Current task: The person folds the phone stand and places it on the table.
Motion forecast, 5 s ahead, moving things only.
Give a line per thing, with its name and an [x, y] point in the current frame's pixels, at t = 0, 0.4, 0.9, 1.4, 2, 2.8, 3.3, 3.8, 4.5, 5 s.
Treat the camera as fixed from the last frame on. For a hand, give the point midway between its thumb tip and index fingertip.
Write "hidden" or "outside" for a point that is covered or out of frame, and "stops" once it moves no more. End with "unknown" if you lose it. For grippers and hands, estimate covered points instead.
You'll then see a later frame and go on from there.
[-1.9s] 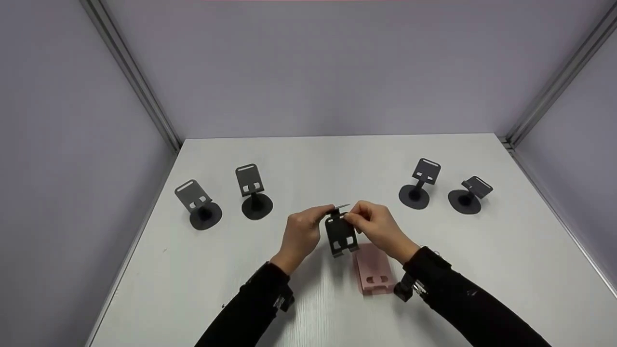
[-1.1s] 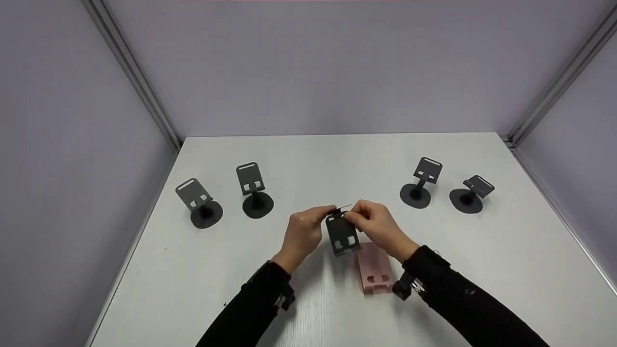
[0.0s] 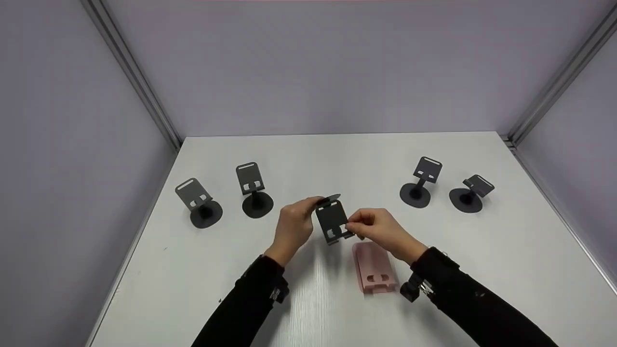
dark gray folding phone stand: [333, 220] [332, 221] [333, 222] [333, 223] [334, 223] [335, 223] [336, 224] [337, 225] [336, 226] [331, 233]
left hand: [318, 202] [317, 202] [318, 204] [319, 205] [323, 208] [326, 213] [329, 215] [330, 218] [329, 218] [324, 220]
right hand: [345, 228] [346, 233] [346, 234] [347, 236] [347, 236] [347, 236] [349, 236] [348, 236] [348, 238] [343, 249]

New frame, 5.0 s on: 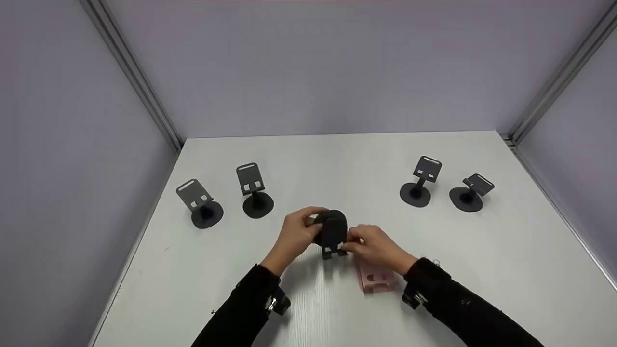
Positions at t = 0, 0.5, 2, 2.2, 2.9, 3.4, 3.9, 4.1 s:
dark gray folding phone stand: [331, 232] [328, 249] [328, 268] stops
left hand: [324, 220] [319, 235] [315, 255] [314, 254] [297, 231] [246, 200] [238, 187] [239, 191]
right hand: [343, 249] [352, 241] [385, 224] [385, 224] unknown

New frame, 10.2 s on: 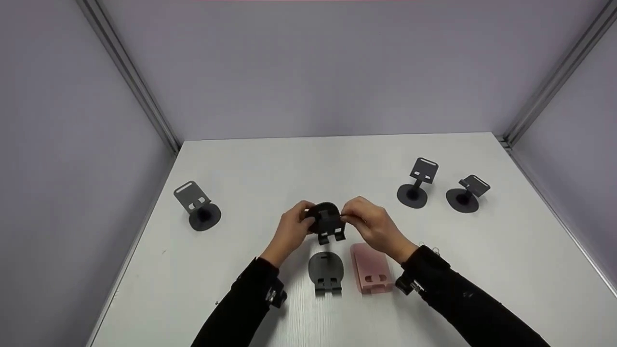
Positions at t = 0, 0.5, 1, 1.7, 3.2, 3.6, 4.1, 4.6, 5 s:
dark gray folding phone stand: [327, 222] [323, 224] [324, 225] [327, 229] [330, 233] [332, 234] [332, 234] [330, 232] [330, 230]

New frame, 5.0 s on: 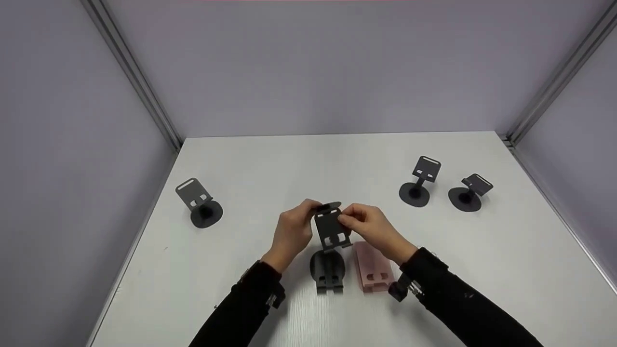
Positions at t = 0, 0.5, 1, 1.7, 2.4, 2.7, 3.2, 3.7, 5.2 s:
dark gray folding phone stand: [332, 227] [325, 222] [325, 223] [326, 222] [327, 222] [327, 222] [328, 222] [330, 223] [308, 226]
left hand: [316, 208] [309, 204] [310, 204] [310, 207] [313, 208] [315, 210] [319, 212] [322, 215] [299, 214]
right hand: [337, 221] [337, 231] [340, 235] [341, 237] [339, 235] [339, 235] [340, 234] [341, 234] [376, 220]

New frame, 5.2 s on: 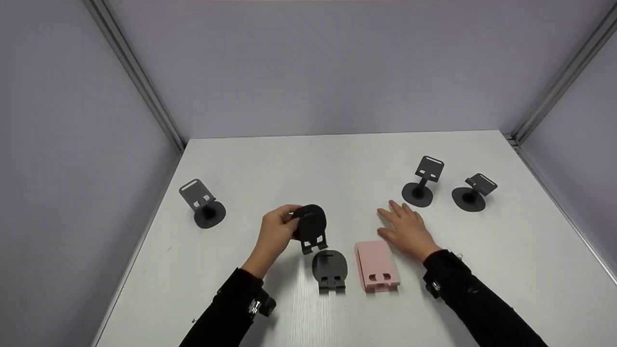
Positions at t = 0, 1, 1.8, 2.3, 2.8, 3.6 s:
dark gray folding phone stand: [310, 227] [282, 258] [278, 266] stops
left hand: [301, 215] [275, 244] [267, 250] [263, 254] [259, 237] [239, 208]

